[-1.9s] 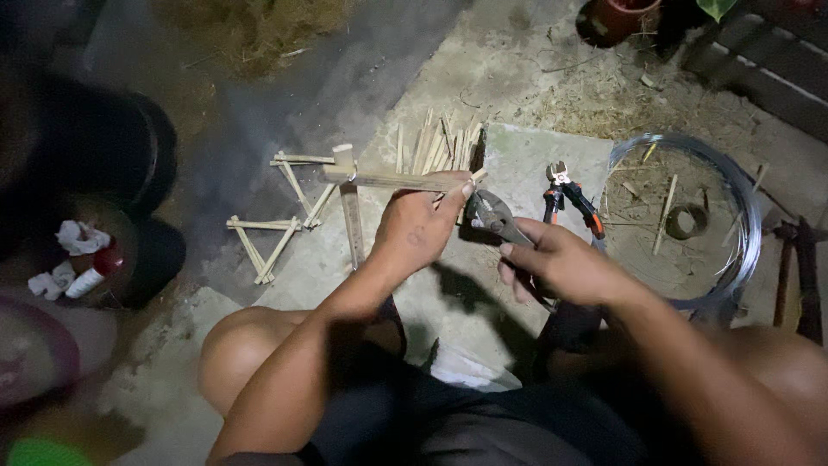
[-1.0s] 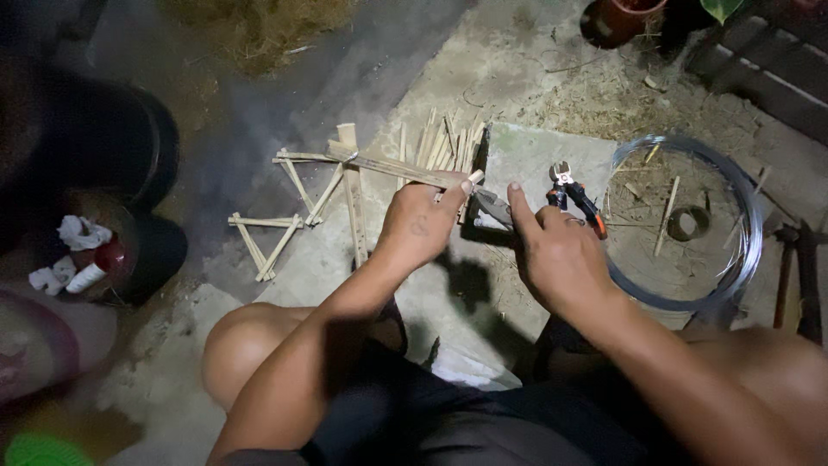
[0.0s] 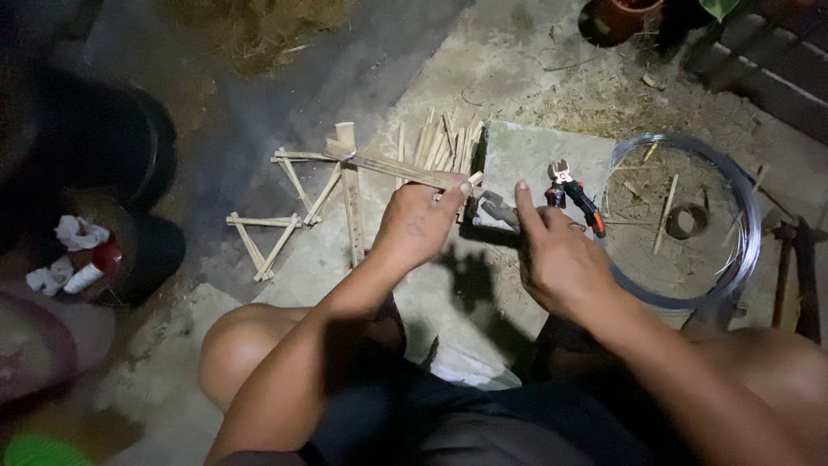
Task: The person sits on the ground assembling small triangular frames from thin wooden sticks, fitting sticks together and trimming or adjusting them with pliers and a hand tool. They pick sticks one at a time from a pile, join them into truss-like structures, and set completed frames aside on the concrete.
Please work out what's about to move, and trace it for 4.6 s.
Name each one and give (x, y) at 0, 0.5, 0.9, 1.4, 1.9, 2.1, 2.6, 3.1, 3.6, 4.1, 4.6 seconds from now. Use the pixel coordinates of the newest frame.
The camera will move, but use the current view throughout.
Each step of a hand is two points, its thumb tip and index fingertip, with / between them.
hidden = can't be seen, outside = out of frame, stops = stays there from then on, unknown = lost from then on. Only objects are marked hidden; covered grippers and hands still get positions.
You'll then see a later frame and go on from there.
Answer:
wired wooden triangle frame: (391, 190) (396, 192) (398, 193) (396, 196) (365, 187) (385, 210) (393, 210) (393, 209) (396, 214) stops
gray metal pliers: hidden hidden (505, 206) (506, 222) (532, 202) (527, 199) (520, 192) stops
orange and black wire cutters: (569, 195) (569, 195) (569, 195) (569, 195) (569, 195) (569, 195) (560, 196) (560, 184) (505, 192) (489, 190) (489, 191)
left hand: (463, 186)/(462, 182) (465, 190)/(465, 182) (465, 188)/(464, 178) (468, 190)/(469, 180) (439, 161)/(451, 153) (458, 187)/(470, 176) (456, 177)/(478, 195) (449, 167)/(465, 169) (446, 162)/(457, 152) (457, 162)/(473, 179) (454, 169)/(467, 163)
right hand: (528, 250)/(526, 186) (518, 250)/(514, 191) (528, 243)/(516, 192) (501, 242)/(501, 246) (521, 212)/(535, 212) (510, 221)/(532, 205) (551, 213)/(580, 197) (552, 178)/(544, 196) (508, 233)/(516, 184) (501, 232)/(517, 168) (503, 229)/(517, 167)

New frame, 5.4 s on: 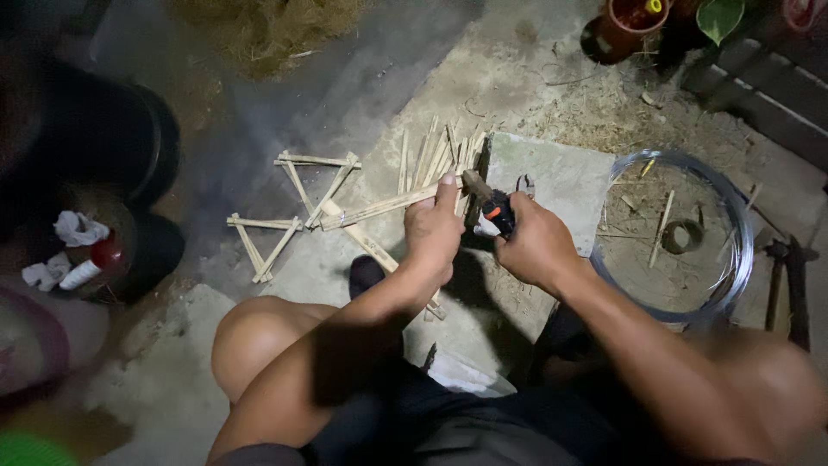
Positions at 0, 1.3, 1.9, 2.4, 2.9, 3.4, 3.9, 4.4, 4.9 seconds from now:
wired wooden triangle frame: (396, 230) (395, 226) (404, 214) (466, 233) (477, 209) (502, 144) (474, 136) (492, 117) (494, 114)
orange and black wire cutters: (493, 207) (505, 206) (532, 193) (584, 202) hidden hidden hidden hidden hidden
left hand: (449, 176)/(463, 199) (442, 173)/(463, 183) (459, 178)/(475, 201) (527, 275)/(515, 262) (473, 283)/(464, 259) (449, 180)/(466, 187) (365, 142)/(409, 150) (415, 155)/(426, 159) (415, 148)/(425, 163)
right hand: (502, 239)/(509, 214) (499, 226)/(529, 183) (517, 211)/(547, 175) (570, 213)/(601, 203) (533, 194)/(530, 186) (573, 158)/(573, 154) (569, 168)/(539, 164) (576, 168)/(546, 158) (569, 168)/(543, 157)

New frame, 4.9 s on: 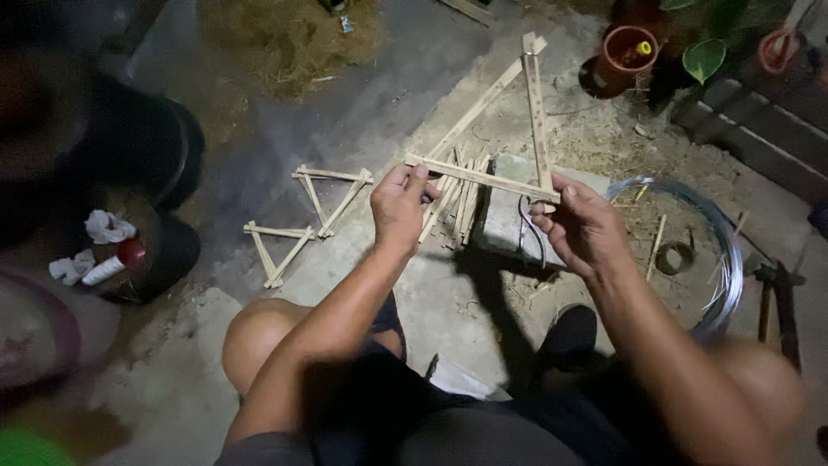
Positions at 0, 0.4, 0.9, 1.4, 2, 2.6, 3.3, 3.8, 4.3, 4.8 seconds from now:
wired wooden triangle frame: (498, 135) (480, 180) (285, 108) (333, 189) (336, 193) (327, 188) stops
left hand: (424, 164)/(433, 179) (495, 236)/(499, 212) (354, 102)/(353, 81) (369, 204)/(366, 194) (362, 206)/(361, 206) (420, 215)/(411, 215) (425, 226)/(427, 223) (419, 227)/(408, 230) (428, 231)/(423, 235) (432, 237)/(424, 238)
right hand: (567, 187)/(543, 177) (558, 190)/(541, 190) (658, 158)/(631, 145) (653, 226)/(636, 221) (617, 240)/(608, 236) (556, 282)/(565, 260) (535, 298)/(541, 272) (528, 298)/(529, 269) (521, 302)/(523, 273) (517, 300)/(518, 271)

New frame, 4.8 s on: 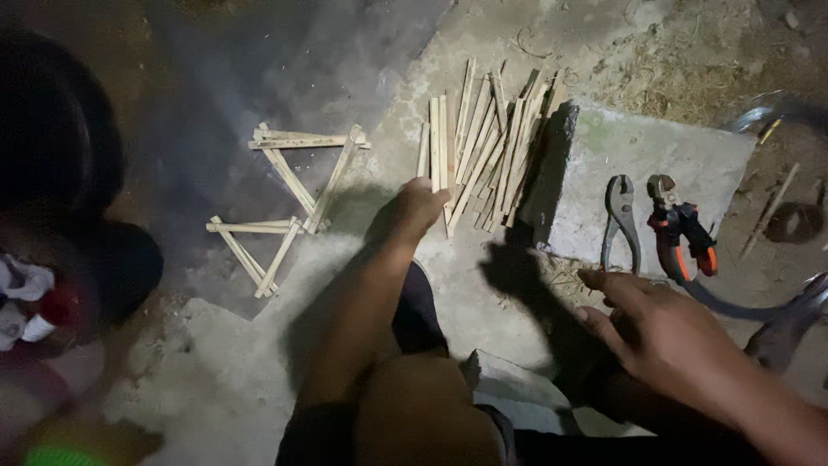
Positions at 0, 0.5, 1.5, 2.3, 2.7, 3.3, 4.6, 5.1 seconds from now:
thin wooden stick: (435, 149) (433, 149) (410, 153) (440, 156) (534, 110) (534, 135) (509, 228) (487, 248)
thin wooden stick: (444, 155) (442, 154) (419, 155) (450, 186) (497, 179) (520, 168) (596, 258) (610, 279)
thin wooden stick: hidden (450, 146) (415, 146) (443, 167) (525, 113) (554, 131) (603, 236) (603, 236)
left hand: (451, 191)/(440, 189) (451, 189)/(433, 184) (414, 175)/(402, 171) (450, 193)/(444, 195) (497, 178)/(491, 171) (530, 163)/(518, 156) (506, 254)/(509, 232) (499, 240)/(506, 218)
right hand: (584, 316)/(581, 270) (580, 319)/(582, 274) (581, 319)/(579, 270) (576, 310)/(574, 268) (611, 248)/(622, 207) (629, 252)/(642, 213) (589, 250)/(585, 223) (618, 254)/(603, 242)

